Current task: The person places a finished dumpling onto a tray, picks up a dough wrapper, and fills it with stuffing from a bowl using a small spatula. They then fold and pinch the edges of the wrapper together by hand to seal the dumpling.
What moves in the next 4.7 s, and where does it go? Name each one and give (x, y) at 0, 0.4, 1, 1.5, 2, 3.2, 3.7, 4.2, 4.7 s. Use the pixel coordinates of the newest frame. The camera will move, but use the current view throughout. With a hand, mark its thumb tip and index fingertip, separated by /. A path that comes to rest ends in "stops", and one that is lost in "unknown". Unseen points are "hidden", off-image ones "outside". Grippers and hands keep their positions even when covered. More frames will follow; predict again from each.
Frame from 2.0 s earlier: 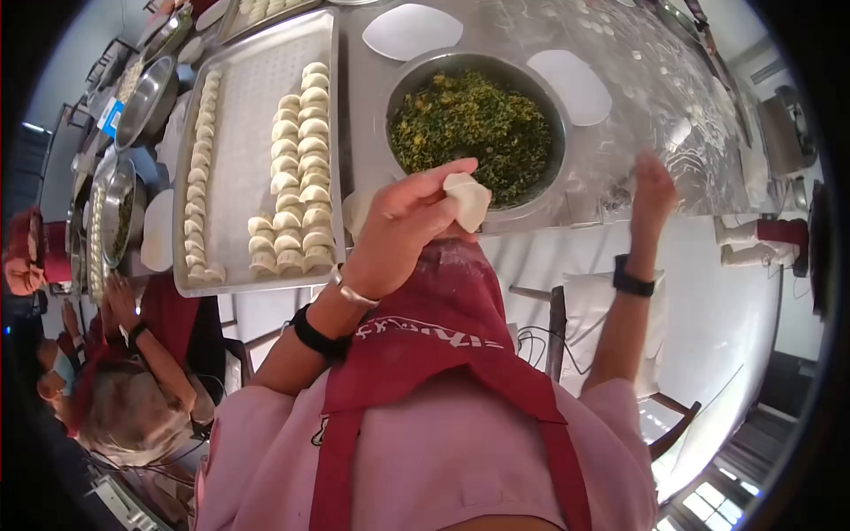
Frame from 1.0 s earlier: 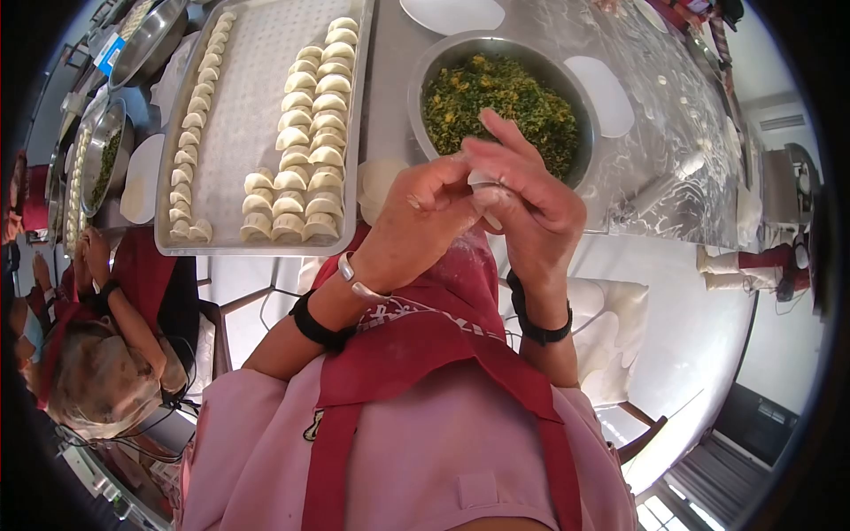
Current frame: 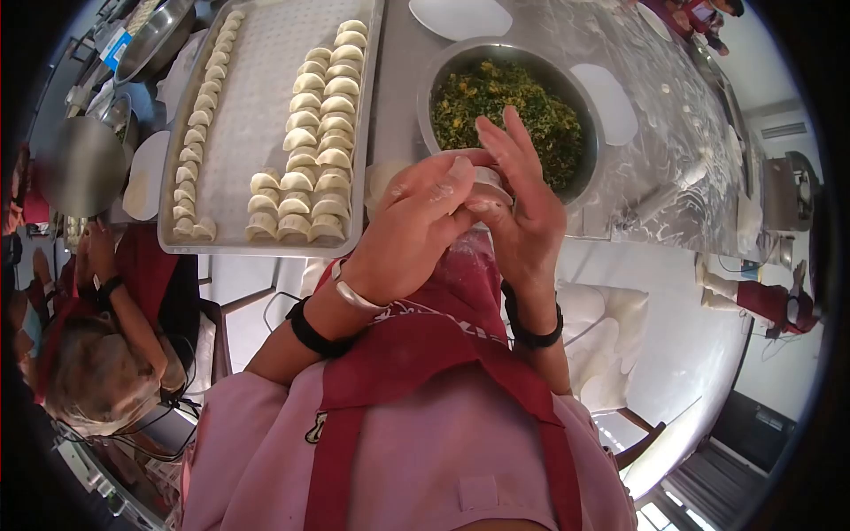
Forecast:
white folded dumpling: (486, 186) (475, 187) (288, 170) (267, 161) (269, 167) (268, 171) (269, 167) stops
left hand: (462, 161)/(498, 161) (452, 159)/(492, 153) (290, 169)/(304, 145) (263, 149)/(269, 135) (271, 158)/(279, 145) (272, 155)/(279, 144) (271, 154)/(280, 135) (400, 190)/(414, 176) (400, 177)/(410, 169)
right hand: (475, 177)/(475, 143) (476, 182)/(478, 143) (534, 179)/(525, 150) (555, 198)/(546, 176) (556, 198)/(545, 176) (556, 209)/(548, 191) (551, 219)/(553, 195) (537, 231)/(535, 207) (519, 229)/(522, 205)

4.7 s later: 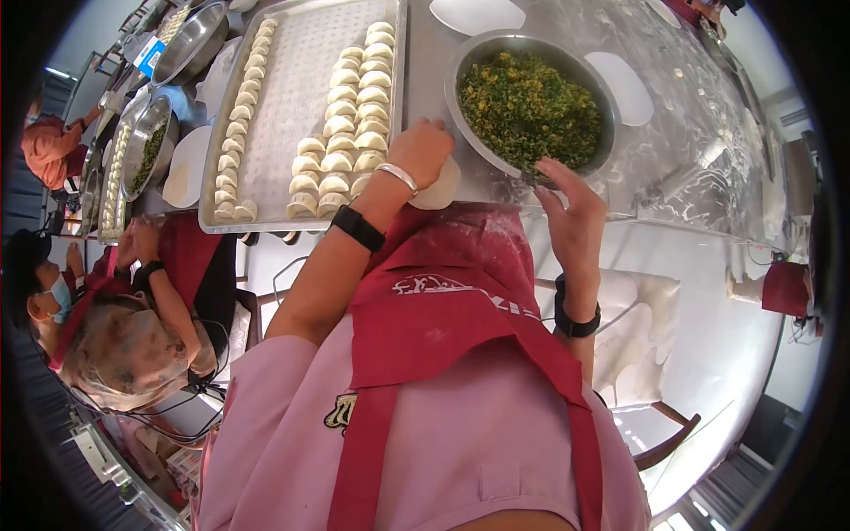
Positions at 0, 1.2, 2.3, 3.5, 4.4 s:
round dough wrapper: (437, 182) (436, 183) (435, 173) (446, 141) (478, 105)
small metal spatula: (530, 177) (525, 172) (586, 139) (540, 117) (539, 106)
left hand: (432, 154)/(441, 148) (436, 161)/(436, 157) (414, 160)/(433, 141) (422, 117)/(437, 111) (445, 71)/(480, 69)
right hand: (543, 190)/(544, 166) (533, 184)/(533, 167) (610, 134)/(608, 133) (574, 114)/(566, 114) (576, 127)/(573, 115)

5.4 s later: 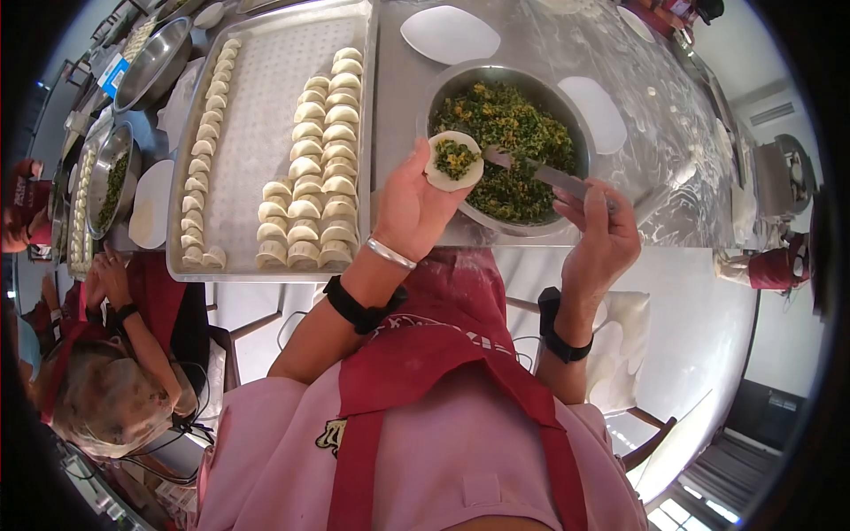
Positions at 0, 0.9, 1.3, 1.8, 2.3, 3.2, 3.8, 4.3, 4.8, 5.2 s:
round dough wrapper: (454, 161) (460, 181) (459, 181) (463, 190) (455, 183) (483, 207) (485, 179) (486, 190) (480, 201) (483, 202)
small metal spatula: (542, 173) (505, 183) (510, 189) (512, 187) (503, 228) (503, 228) (503, 228) (503, 228) hidden hidden
left hand: (417, 139)/(456, 134) (427, 151)/(469, 153) (426, 150)/(466, 155) (433, 156)/(476, 163) (431, 158)/(462, 159) (495, 218)/(506, 196) (472, 184)/(477, 154) (481, 199)/(487, 166) (484, 207)/(489, 174) (481, 209)/(489, 180)
right hand: (598, 189)/(590, 178) (562, 179)/(550, 175) (570, 179)/(558, 174) (570, 180)/(557, 175) (535, 213)/(537, 205) (504, 207)/(507, 193) (501, 197)/(514, 171) (502, 199)/(511, 182) (493, 206)/(501, 188) (495, 210)/(504, 192)

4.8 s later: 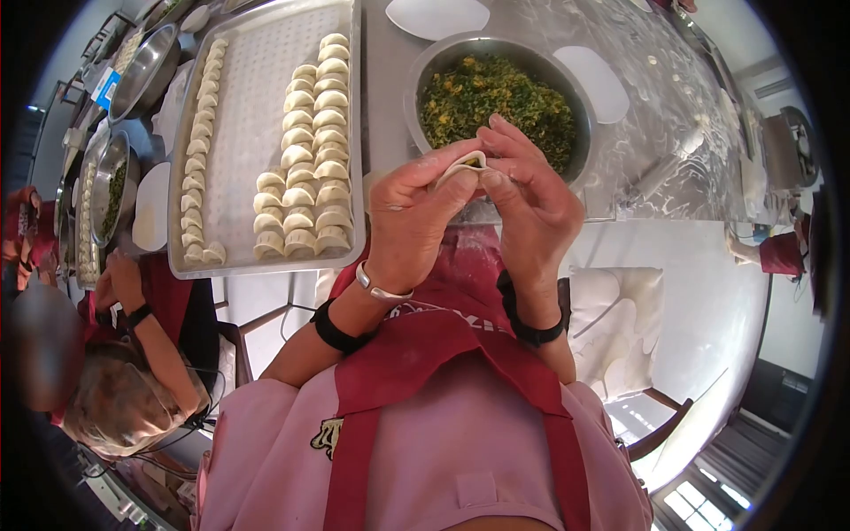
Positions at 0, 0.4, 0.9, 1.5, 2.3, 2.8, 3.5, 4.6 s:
round dough wrapper: (465, 170) (469, 172) (475, 182) (469, 192) (461, 180) (468, 178) (470, 202) (468, 196)
left hand: (469, 176)/(474, 141) (466, 179)/(474, 148) (466, 187)/(477, 150) (470, 194)/(483, 147) (464, 195)/(472, 151) (462, 191)/(464, 147) (464, 202)/(465, 149) (468, 212)/(473, 170)
right hand: (479, 174)/(486, 155) (483, 179)/(492, 159) (476, 190)/(482, 161) (473, 193)/(470, 163) (475, 183)/(478, 162) (474, 185)/(476, 161) (464, 194)/(467, 176) (460, 193)/(465, 171)

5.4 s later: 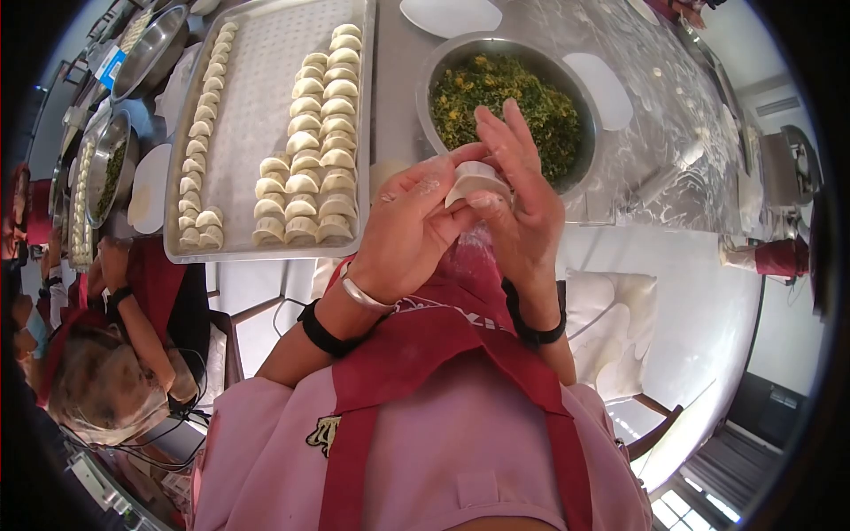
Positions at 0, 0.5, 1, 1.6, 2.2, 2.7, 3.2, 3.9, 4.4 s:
round dough wrapper: (478, 185) (483, 183) (486, 188) (482, 205) (477, 173) (479, 181) (475, 194) (472, 204) (474, 201)
left hand: (442, 163)/(478, 155) (457, 175)/(484, 140) (463, 186)/(489, 150) (452, 178)/(495, 170) (465, 183)/(493, 156) (471, 192)/(481, 153) (472, 198)/(492, 181) (475, 202)/(489, 199) (472, 205)/(485, 191)
right hand: (478, 173)/(472, 140) (488, 177)/(489, 135) (498, 173)/(500, 158) (485, 192)/(487, 180) (488, 174)/(490, 159) (479, 175)/(482, 154) (472, 187)/(474, 174) (469, 194)/(471, 180) (463, 200)/(463, 168)

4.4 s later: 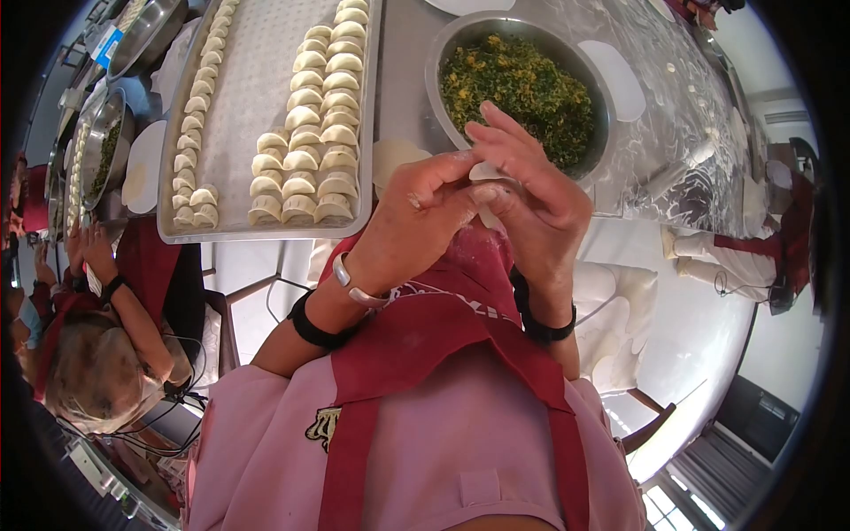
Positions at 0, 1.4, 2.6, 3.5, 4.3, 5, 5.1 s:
round dough wrapper: (487, 187) (468, 177) (277, 119) hidden (275, 123) stops
left hand: (485, 191)/(499, 176) (445, 146)/(475, 135) (274, 121)/(281, 103) (291, 123)/(299, 97) (402, 151)/(407, 146) stops
right hand: (476, 186)/(479, 151) (469, 167)/(476, 115) (558, 167)/(548, 146) (557, 201)/(553, 182) (576, 216)/(578, 198) (549, 215)/(557, 192) (530, 232)/(537, 205)

